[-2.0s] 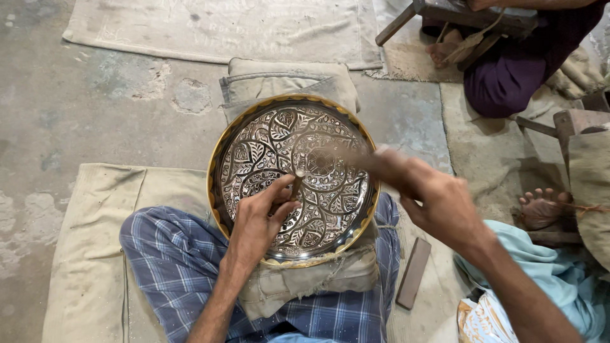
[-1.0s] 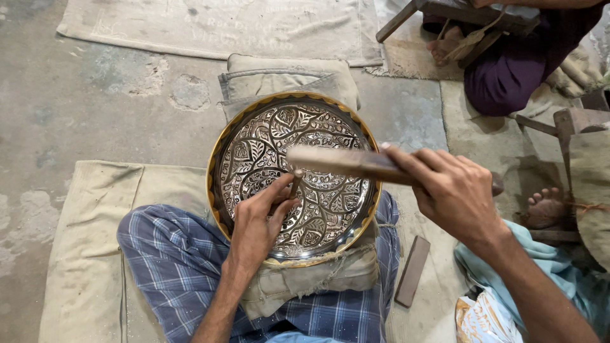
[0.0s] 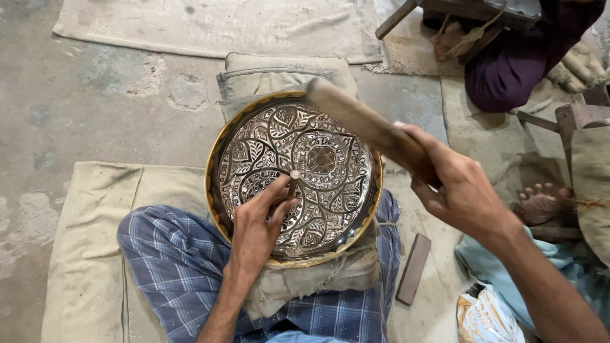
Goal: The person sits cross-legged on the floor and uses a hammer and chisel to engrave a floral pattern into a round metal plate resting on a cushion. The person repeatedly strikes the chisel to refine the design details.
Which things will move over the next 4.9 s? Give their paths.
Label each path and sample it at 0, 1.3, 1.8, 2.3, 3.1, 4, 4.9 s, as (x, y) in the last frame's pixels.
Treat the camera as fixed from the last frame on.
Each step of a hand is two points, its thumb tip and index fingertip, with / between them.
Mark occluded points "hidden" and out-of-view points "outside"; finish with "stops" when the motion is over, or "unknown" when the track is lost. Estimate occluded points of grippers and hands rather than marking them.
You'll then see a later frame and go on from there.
long wooden mallet stick: (396, 146) (395, 160) (389, 161) (385, 149) (379, 153) stops
small metal chisel: (293, 185) (284, 188) (279, 187) (280, 188) (279, 189) (275, 191) (276, 193)
left hand: (290, 201)/(289, 173) (288, 202)/(284, 177) (287, 203)/(274, 179) stops
right hand: (415, 177)/(406, 123) (415, 161)/(373, 139) (415, 160)/(373, 141) (408, 165)/(385, 121) (406, 155)/(378, 123) (402, 154)/(375, 120) (405, 161)/(379, 124)

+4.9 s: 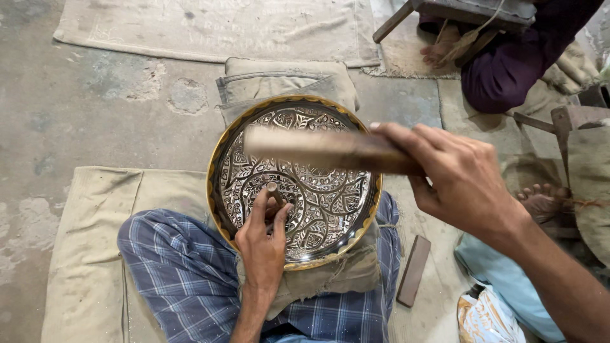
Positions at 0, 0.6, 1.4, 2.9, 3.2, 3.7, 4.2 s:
long wooden mallet stick: (379, 153) (394, 166) (393, 144) (388, 190) (386, 195) (406, 178) (400, 173)
small metal chisel: (276, 195) (276, 193) (281, 191) (308, 192) (312, 192) (271, 183) (273, 181)
left hand: (286, 210)/(271, 184) (287, 209)/(274, 187) (289, 210)/(278, 186) (301, 212)/(304, 182) (304, 212)/(309, 184) (281, 194)/(269, 169) (282, 193)/(272, 166)
right hand: (405, 163)/(379, 126) (417, 164)/(369, 146) (405, 158)/(395, 116) (400, 212)/(391, 186) (407, 212)/(402, 192) (408, 209)/(419, 173) (406, 198)/(416, 169)

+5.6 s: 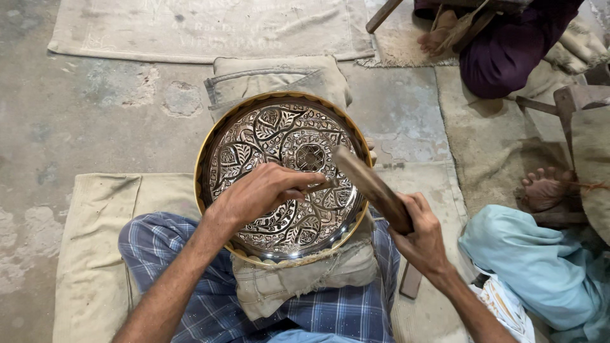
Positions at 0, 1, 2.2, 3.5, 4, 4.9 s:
long wooden mallet stick: (381, 197) (394, 172) (378, 163) (342, 136) (319, 149) (356, 135)
small metal chisel: (321, 186) (304, 175) (278, 170) (262, 179) (252, 189) (255, 188)
left hand: (304, 198)/(327, 182) (295, 192)/(300, 165) (279, 189)/(273, 161) (272, 194)/(258, 171) (273, 192)/(257, 185) (273, 191)/(260, 185)
right hand: (392, 227)/(395, 194) (405, 194)/(414, 161) (396, 175)/(368, 145) (369, 145)/(336, 110) (342, 151)/(305, 120) (352, 141)/(311, 129)

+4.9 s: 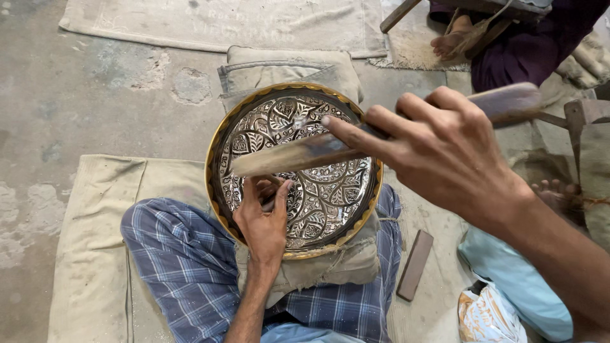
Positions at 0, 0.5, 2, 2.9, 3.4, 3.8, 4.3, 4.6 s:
long wooden mallet stick: (381, 133) (381, 134) (425, 225) (390, 151) (393, 145) (390, 138) stops
small metal chisel: (270, 179) (277, 171) (331, 185) (290, 163) (284, 167) stops
left hand: (287, 183)/(274, 177) (291, 181)/(278, 164) (311, 190)/(336, 181) (295, 185)/(288, 156) (291, 182)/(281, 158) stops
right hand: (376, 139)/(336, 123) (384, 137)/(350, 113) (400, 232)/(413, 217) (422, 178)/(404, 138) (405, 146)/(367, 123) (403, 139)/(372, 114) (403, 141)/(363, 119) (405, 139)/(369, 115)

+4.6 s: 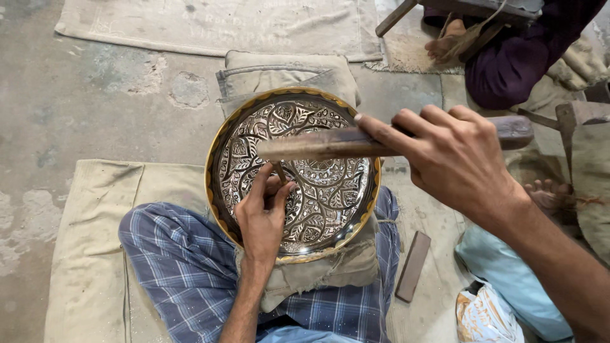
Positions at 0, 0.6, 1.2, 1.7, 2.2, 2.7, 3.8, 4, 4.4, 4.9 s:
long wooden mallet stick: (393, 141) (380, 137) (395, 141) (352, 126) (358, 112) (402, 133) (351, 128) (326, 136) (393, 145) (381, 131)
left hand: (290, 187)/(275, 161) (287, 186)/(272, 163) (286, 185)/(272, 162) (286, 185)/(271, 165) (287, 186)/(270, 162) (286, 185)/(271, 166) (288, 188)/(271, 166) (288, 188)/(270, 170) (289, 189)/(275, 178) (287, 189)/(268, 167)
right hand: (404, 142)/(369, 118) (393, 136)/(358, 112) (413, 139)/(365, 122) (384, 144)/(360, 97) (381, 136)/(373, 85) (405, 134)/(364, 116) (394, 125)/(367, 95) (375, 141)/(345, 111) (377, 156)/(346, 124) (388, 129)/(355, 107)

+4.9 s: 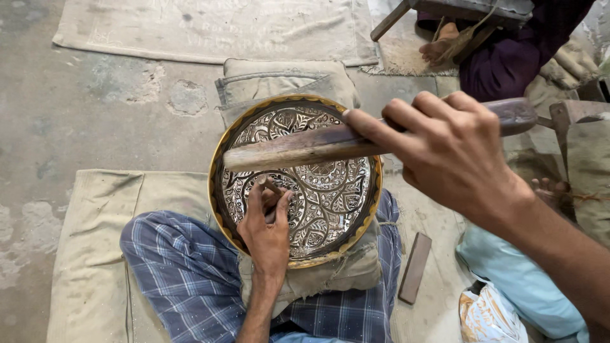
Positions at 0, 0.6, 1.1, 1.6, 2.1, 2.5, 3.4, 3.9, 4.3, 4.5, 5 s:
long wooden mallet stick: (379, 136) (325, 150) (374, 147) (361, 136) (374, 146) (388, 162) (439, 242) (431, 232) (418, 234) (415, 239) (408, 249)
small metal chisel: (271, 186) (271, 189) (273, 187) (284, 182) (289, 177) (298, 178) (316, 187) (337, 200) (339, 213) (342, 215) (343, 216)
left hand: (288, 196)/(268, 174) (288, 195)/(275, 184) (289, 194)/(270, 175) (292, 197)/(280, 172) (294, 196)/(286, 172) (297, 195)/(295, 168) (309, 210)/(319, 177) (321, 217)/(342, 194) (323, 220)/(347, 210) stops
right hand: (386, 134)/(352, 114) (361, 145)/(337, 114) (385, 145)/(355, 123) (389, 147)/(381, 111) (393, 152)/(377, 125) (404, 167)/(389, 147) (396, 248)/(409, 244) (401, 258)/(415, 249) (391, 261)/(402, 256) (392, 258)/(405, 250) (397, 260)/(412, 245)

